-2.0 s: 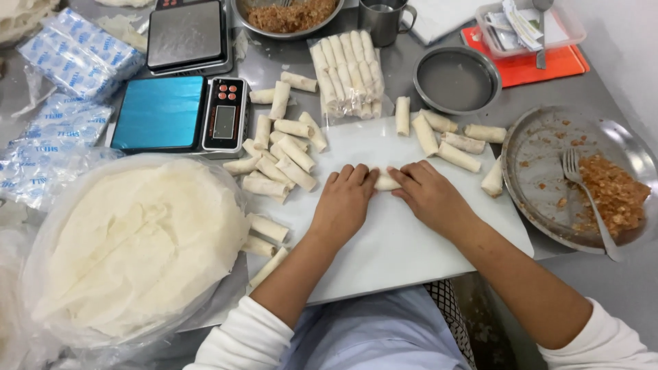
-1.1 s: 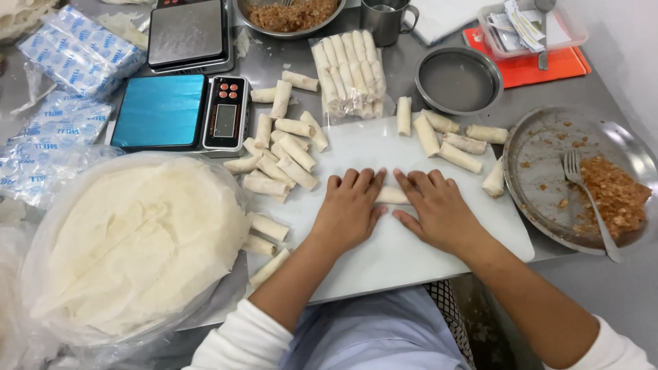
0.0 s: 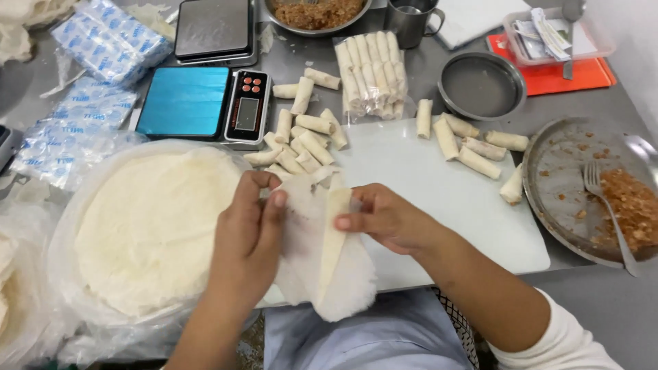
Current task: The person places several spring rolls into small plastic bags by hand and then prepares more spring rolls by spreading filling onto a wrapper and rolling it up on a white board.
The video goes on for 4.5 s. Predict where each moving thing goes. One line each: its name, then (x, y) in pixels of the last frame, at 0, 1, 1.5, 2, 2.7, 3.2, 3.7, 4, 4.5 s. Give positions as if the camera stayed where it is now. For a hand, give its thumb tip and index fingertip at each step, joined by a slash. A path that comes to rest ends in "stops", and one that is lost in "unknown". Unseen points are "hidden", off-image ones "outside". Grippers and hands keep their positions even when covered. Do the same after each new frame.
spring roll wrapper: (323, 247) (404, 234) (406, 230) (402, 219) (406, 225) (405, 237) (399, 250) (399, 251) (395, 258)
left hand: (278, 195)/(280, 198) (401, 279)/(411, 260) (394, 219)/(393, 208) (406, 227)/(400, 214) (404, 230)/(406, 228) (399, 238)/(394, 220) (393, 243)/(390, 229) (385, 245)/(383, 229) (373, 239)/(373, 232)
right hand: (338, 223)/(320, 217) (450, 202)/(456, 195) (419, 229)/(424, 219) (426, 212)/(441, 201) (423, 223)/(419, 227) (432, 228)/(430, 231) (403, 237)/(410, 231) (410, 226)/(410, 226) (405, 221)/(412, 225)

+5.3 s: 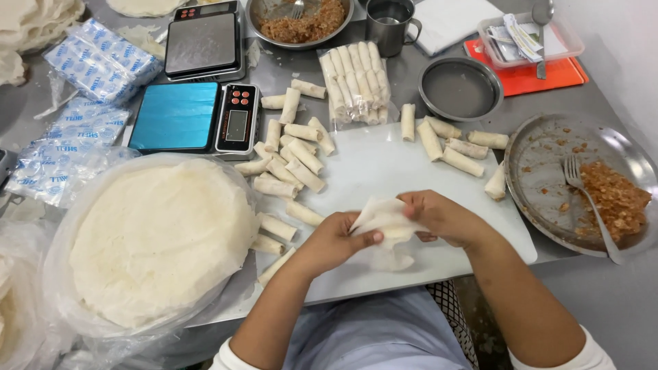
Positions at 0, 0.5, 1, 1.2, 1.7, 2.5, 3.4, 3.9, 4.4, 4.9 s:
spring roll wrapper: (387, 228) (378, 217) (366, 216) (369, 219) (369, 218) (375, 234) (362, 234) (369, 217) (367, 219) (381, 234)
left hand: (378, 238)/(380, 237) (386, 220)/(386, 213) (376, 228)/(371, 212) (385, 232)/(380, 210) (379, 232)/(373, 207) (373, 230)/(380, 216) (370, 224)/(377, 216) (378, 264)/(388, 226) (406, 293)/(403, 252) (377, 217)/(360, 184)
right hand: (401, 207)/(404, 226) (381, 224)/(385, 219) (384, 228)/(388, 227) (382, 230)/(388, 231) (384, 229)/(389, 207) (396, 221)/(386, 223) (396, 227)/(383, 223) (415, 201)/(415, 189) (370, 199)/(372, 201) (396, 192)/(396, 197)

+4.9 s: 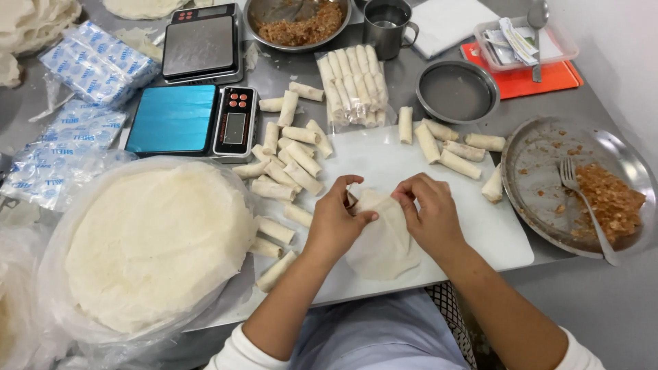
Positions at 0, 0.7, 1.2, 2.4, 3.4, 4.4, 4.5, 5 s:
spring roll wrapper: (380, 234) (376, 232) (407, 216) (399, 230) (408, 228) (406, 222) (413, 214) (394, 206)
metal fork: (587, 206) (587, 206) (587, 206) (587, 206) (636, 225) (525, 213) (578, 204) (583, 208)
left hand: (376, 217)/(360, 185) (359, 205)/(363, 207) (379, 233)/(378, 222) (408, 313)/(422, 266) (409, 294)/(416, 276) (403, 252)/(404, 250) (389, 210)/(394, 212) (371, 218)/(374, 210)
right hand: (395, 192)/(396, 198) (411, 177)/(416, 187) (437, 205)/(436, 189) (374, 215)/(376, 163) (653, 279)/(651, 238) (553, 237)/(539, 244) (593, 223)/(587, 206) (407, 237)/(410, 209)

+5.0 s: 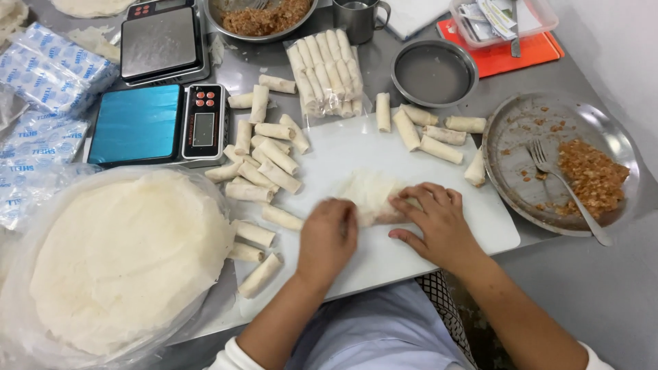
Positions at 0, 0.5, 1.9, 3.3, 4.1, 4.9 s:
spring roll wrapper: (375, 200) (375, 203) (373, 210) (373, 205) (370, 200) (374, 218)
left hand: (352, 215)/(355, 207) (381, 236)/(389, 220) (378, 257)/(385, 223) (359, 218)/(369, 212) (360, 216)/(365, 202) (362, 216)/(366, 213)
right hand: (391, 232)/(392, 202) (392, 236)/(392, 218) (400, 143)/(396, 109) (385, 219)/(386, 206) (383, 212)/(376, 195) (386, 221)/(384, 212)

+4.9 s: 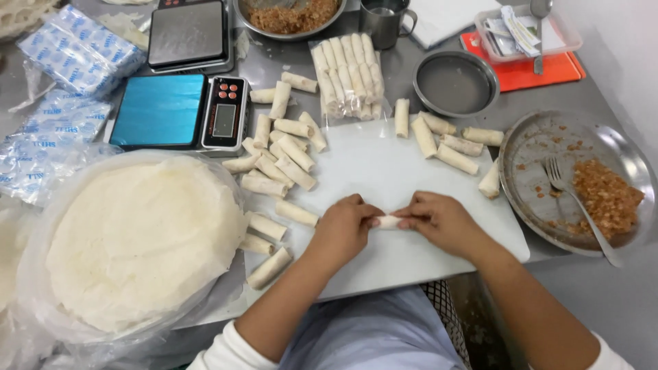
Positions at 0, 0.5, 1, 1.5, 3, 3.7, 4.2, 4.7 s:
spring roll wrapper: (387, 221) (392, 218) (455, 168) (462, 171) stops
spring roll wrapper: hidden hidden hidden (327, 256) (394, 224) (400, 209) (388, 206) (372, 205)
metal fork: (580, 207) (580, 207) (580, 207) (580, 207) (603, 234) (566, 216) (554, 210) (554, 210)
left hand: (375, 219)/(379, 216) (373, 219)/(383, 198) (278, 240)/(280, 205) (272, 227)/(305, 210) (384, 282)/(394, 268) (375, 218)/(377, 219) (361, 229)/(372, 216) (350, 236)/(357, 226)
right hand: (399, 226)/(397, 217) (409, 224)/(401, 202) (444, 183)/(469, 153) (380, 255)/(355, 191) (616, 259)/(611, 239) (569, 222)/(555, 203) (417, 219)/(430, 214) (399, 231)/(383, 220)

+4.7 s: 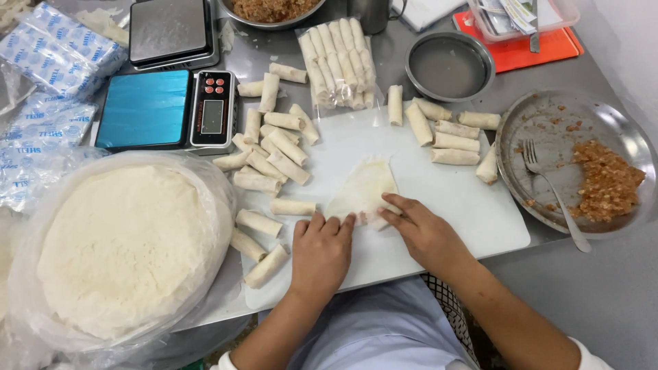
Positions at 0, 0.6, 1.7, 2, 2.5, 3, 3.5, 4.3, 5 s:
spring roll wrapper: (368, 195) (377, 192) (377, 190) (374, 184) (374, 182) (376, 182) (374, 184) (375, 161) (392, 135)
left hand: (347, 228)/(354, 217) (385, 243)/(384, 206) (363, 214)/(377, 204) (360, 210)/(369, 190) (358, 191)/(362, 182) (359, 195)/(364, 181) (360, 199)/(364, 179) (280, 231)/(269, 212) (291, 274)/(269, 241)
right hand: (396, 220)/(379, 210) (410, 111)/(420, 93) (394, 205)/(393, 198) (390, 204)/(383, 186) (381, 186)/(380, 173) (381, 192)/(377, 179) (383, 192)/(376, 170) (389, 173)/(373, 152) (336, 222)/(328, 210)

